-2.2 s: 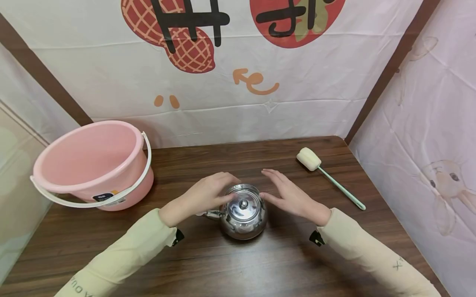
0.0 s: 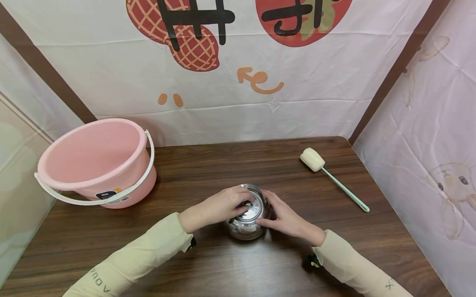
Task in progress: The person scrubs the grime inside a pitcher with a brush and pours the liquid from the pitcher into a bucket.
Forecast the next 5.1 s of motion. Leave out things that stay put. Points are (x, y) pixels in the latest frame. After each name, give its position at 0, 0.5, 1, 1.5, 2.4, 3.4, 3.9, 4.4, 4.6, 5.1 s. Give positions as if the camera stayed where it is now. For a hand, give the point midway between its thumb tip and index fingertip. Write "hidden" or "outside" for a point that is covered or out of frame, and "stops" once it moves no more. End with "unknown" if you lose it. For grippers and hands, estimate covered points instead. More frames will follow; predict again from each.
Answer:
round steel teapot lid: (249, 205) (249, 205) (249, 201) (245, 189) (229, 173) (208, 165) (198, 167) (193, 169) (191, 170) (188, 175)
left hand: (241, 205) (242, 205) (242, 200) (238, 187) (222, 171) (199, 162) (189, 163) (183, 164) (182, 166) (178, 170)

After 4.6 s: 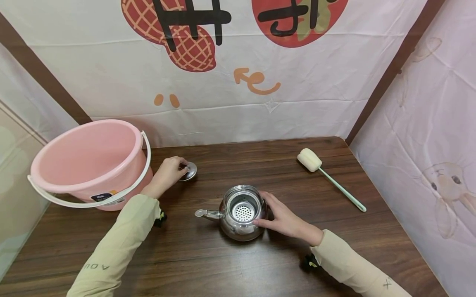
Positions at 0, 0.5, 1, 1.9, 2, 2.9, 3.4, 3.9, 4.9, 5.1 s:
round steel teapot lid: (188, 171) (185, 176) (183, 177) hidden hidden (180, 176) stops
left hand: (178, 167) (175, 171) (173, 172) (186, 170) (190, 170) (219, 180) (229, 193) (234, 210) (231, 223) (231, 223)

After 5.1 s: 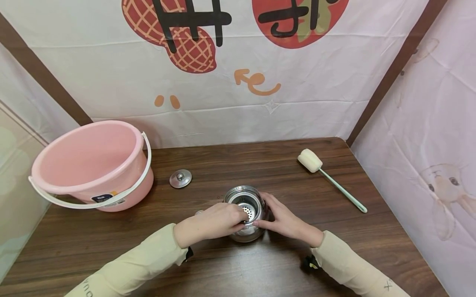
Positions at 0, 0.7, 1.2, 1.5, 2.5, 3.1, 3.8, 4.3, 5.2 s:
perforated steel tea strainer: (245, 210) (245, 210) (246, 208) (246, 207) (245, 205) (245, 198) (236, 183) (227, 175) (212, 167)
left hand: (232, 226) (233, 227) (233, 223) (231, 223) (229, 219) (228, 213) (219, 197) (213, 188) (203, 176)

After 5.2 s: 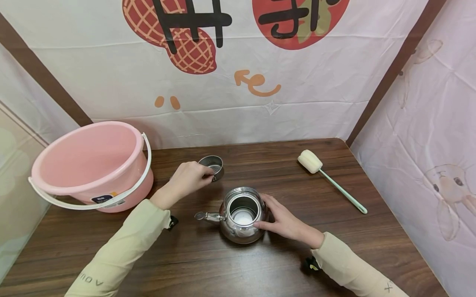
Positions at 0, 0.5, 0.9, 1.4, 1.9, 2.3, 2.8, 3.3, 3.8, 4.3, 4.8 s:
perforated steel tea strainer: (212, 167) (206, 168) (205, 170) stops
left hand: (203, 177) (198, 176) (197, 177) (197, 178) (196, 180) (199, 177) (205, 183) (210, 198) (210, 211) (208, 218) (208, 219)

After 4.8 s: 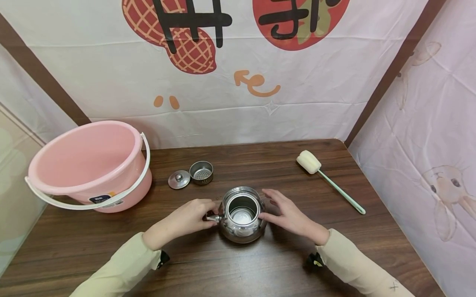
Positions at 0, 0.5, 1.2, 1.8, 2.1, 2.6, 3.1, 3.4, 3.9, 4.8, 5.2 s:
sponge brush with green handle: (327, 178) (327, 178) (327, 178) (327, 178) (327, 178) (328, 178) (328, 172) (324, 166) (314, 164) (299, 168) (294, 173)
right hand: (251, 203) (277, 187) (307, 180) (321, 181) (324, 184) (328, 189) (329, 181) (324, 176) (316, 173) (304, 174) (300, 179)

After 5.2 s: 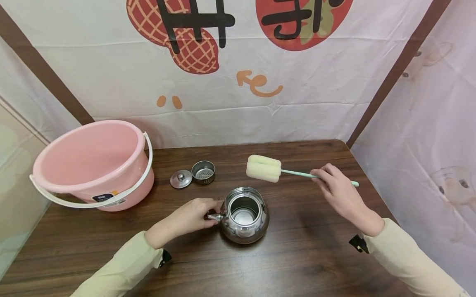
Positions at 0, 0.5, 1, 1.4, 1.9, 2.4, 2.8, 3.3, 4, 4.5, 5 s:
sponge brush with green handle: (296, 173) (291, 181) (289, 185) (286, 192) (284, 194) (281, 196) (278, 197) (275, 198) (269, 200) (267, 200) (265, 198)
right hand: (302, 179) (297, 183) (292, 185) (290, 189) (290, 189) (287, 191) (284, 191) (278, 192) (272, 195) (269, 195) (266, 192)

